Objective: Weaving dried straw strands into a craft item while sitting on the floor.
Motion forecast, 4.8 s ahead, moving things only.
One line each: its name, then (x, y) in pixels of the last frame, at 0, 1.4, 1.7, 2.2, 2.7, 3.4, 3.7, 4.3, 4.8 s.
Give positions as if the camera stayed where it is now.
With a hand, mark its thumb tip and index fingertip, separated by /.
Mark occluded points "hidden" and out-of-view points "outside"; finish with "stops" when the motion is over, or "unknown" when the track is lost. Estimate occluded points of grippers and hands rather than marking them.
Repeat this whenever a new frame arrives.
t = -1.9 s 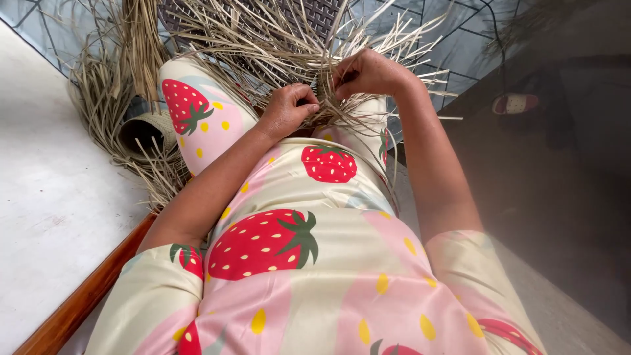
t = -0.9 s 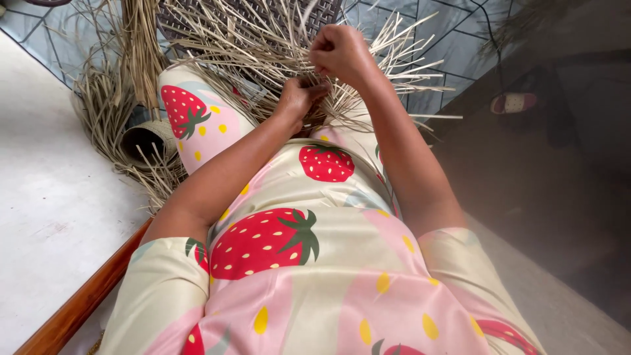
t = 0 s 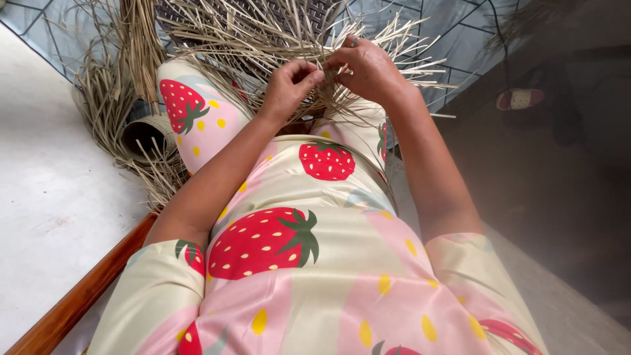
left hand: (320, 78)/(318, 74) (308, 104)/(307, 97) (309, 106)/(310, 101) (307, 108)/(308, 103) (306, 109)/(306, 105) (306, 111)/(306, 107) (307, 114)/(307, 110) (307, 111)/(308, 107) (299, 116)/(301, 110)
right hand: (341, 81)/(332, 66) (337, 89)/(327, 73) (336, 87)/(327, 73) (339, 84)/(331, 76) (336, 84)/(327, 77) (335, 94)/(325, 81) (337, 94)/(328, 83) stops

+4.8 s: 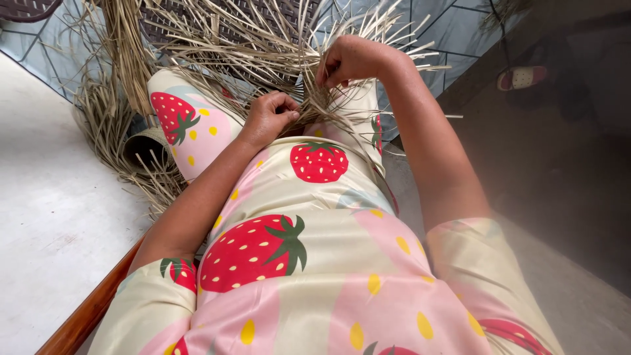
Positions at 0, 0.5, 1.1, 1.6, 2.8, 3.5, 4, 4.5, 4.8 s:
left hand: (294, 118)/(295, 112) (299, 108)/(294, 89) (282, 106)/(295, 103) (296, 107)/(297, 104) (295, 111)/(297, 109) (293, 112)/(293, 110) (296, 119)/(296, 117) stops
right hand: (333, 90)/(321, 85) (322, 77)/(321, 76) (335, 74)/(317, 73) (331, 80)/(317, 70) (336, 84)/(315, 79) (338, 84)/(324, 72) (336, 81)/(329, 71) (332, 97)/(323, 87) (329, 102)/(312, 83)

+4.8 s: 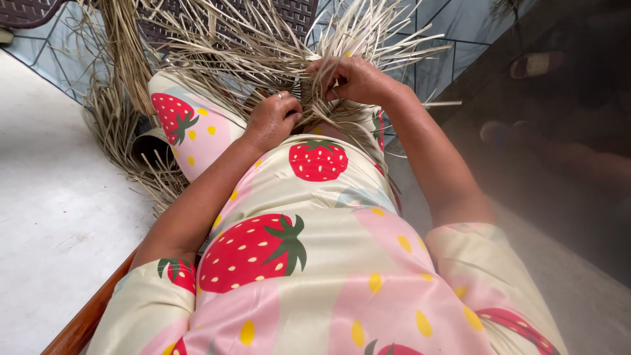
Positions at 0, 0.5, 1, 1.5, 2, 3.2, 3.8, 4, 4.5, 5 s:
partly woven straw craft piece: (312, 86) (311, 85) (313, 84) (315, 81) (317, 79) (317, 79) (317, 80) (315, 80) (318, 75) (318, 72)
left hand: (296, 118)/(296, 116) (298, 119)/(298, 118) (299, 111)/(299, 102) (309, 103)/(312, 101) (304, 95)/(303, 93) (309, 104)/(316, 97) (305, 108)/(314, 94) (294, 108)/(302, 109) (311, 86)/(318, 88) (322, 93)/(316, 85)
right hand: (331, 99)/(314, 81) (338, 92)/(326, 75) (342, 91)/(323, 80) (337, 89)/(326, 84) (351, 61)/(337, 40) (333, 90)/(320, 62) (331, 99)/(319, 77) (332, 96)/(322, 80) (332, 84)/(325, 64) (327, 106)/(328, 96)

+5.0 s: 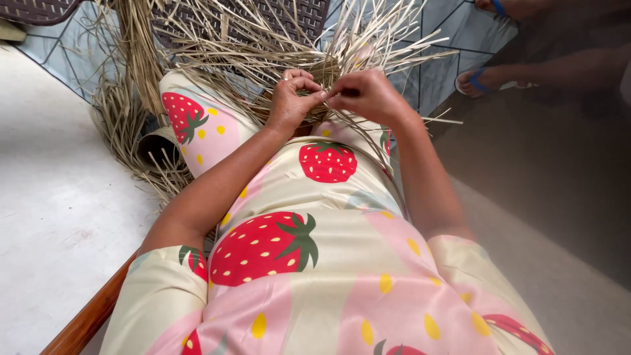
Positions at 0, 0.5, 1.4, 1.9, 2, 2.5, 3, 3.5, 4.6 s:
partly woven straw craft piece: (323, 77) (322, 75) (322, 79) (322, 73) (318, 76) (314, 64) (315, 62) (309, 63) (316, 64)
left hand: (326, 97)/(320, 90) (326, 92)/(326, 88) (310, 87)/(310, 87) (312, 84)/(312, 84) (323, 86)/(314, 84) (320, 76)/(320, 68) (313, 73)/(313, 65) (267, 63)/(266, 58) (318, 79)/(315, 74)
right hand: (331, 110)/(332, 100) (326, 71)/(329, 74) (355, 135)/(346, 138) (320, 117)/(342, 107) (317, 124)/(333, 119) (309, 108)/(321, 110) (316, 106)/(335, 113) (319, 102)/(335, 109) (327, 84)/(329, 78)

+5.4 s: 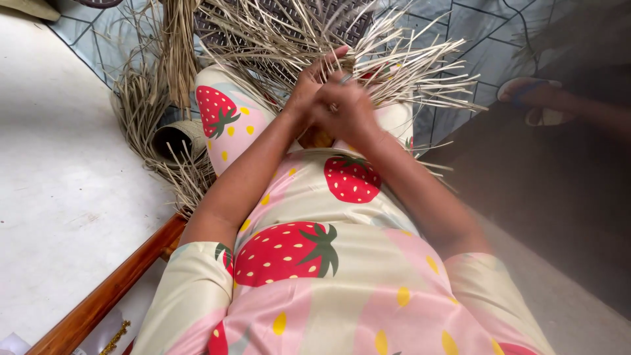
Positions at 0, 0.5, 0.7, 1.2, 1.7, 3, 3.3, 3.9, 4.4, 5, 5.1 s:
partly woven straw craft piece: (337, 69) (333, 73) (338, 78) (339, 67) (344, 66) (340, 75) (344, 83) stops
left hand: (345, 83)/(344, 49) (317, 72)/(308, 47) (318, 115)/(304, 124) (335, 65)/(331, 75) unknown
right hand: (317, 109)/(318, 104) (348, 84)/(341, 77) (342, 79)/(344, 75) (348, 75)/(350, 72) (355, 77)/(358, 79) (350, 88)/(347, 83) (358, 70)/(349, 61) (352, 93)/(345, 84) (350, 95)/(343, 86) (339, 87)/(345, 76) (338, 73)/(347, 61)

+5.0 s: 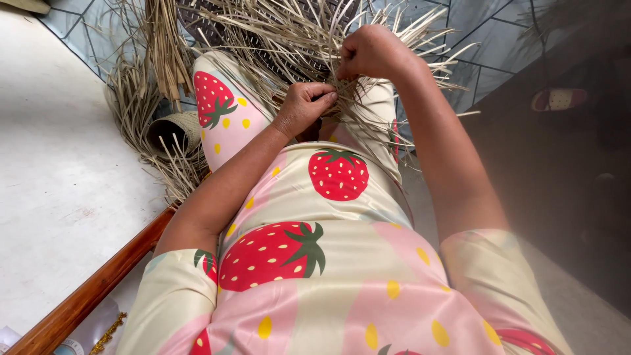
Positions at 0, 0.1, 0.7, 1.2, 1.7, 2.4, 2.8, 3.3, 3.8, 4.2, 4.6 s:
left hand: (333, 98)/(335, 95) (334, 99)/(337, 95) (335, 98)/(340, 100) (340, 99)/(344, 102) (345, 105)/(348, 108) (342, 98)/(346, 104) (342, 104)/(344, 107) (339, 108)/(342, 111) (339, 103)/(346, 101) (337, 96)/(344, 92) (344, 96)/(338, 97)
right hand: (341, 75)/(347, 64) (340, 60)/(349, 48) (356, 93)/(361, 99) (353, 103)/(367, 110) (354, 100)/(359, 108) (363, 84)/(366, 92) (346, 101)/(344, 93) (351, 123)/(353, 119) (350, 116)/(355, 112) (353, 111)/(355, 107) (354, 93)/(357, 90)

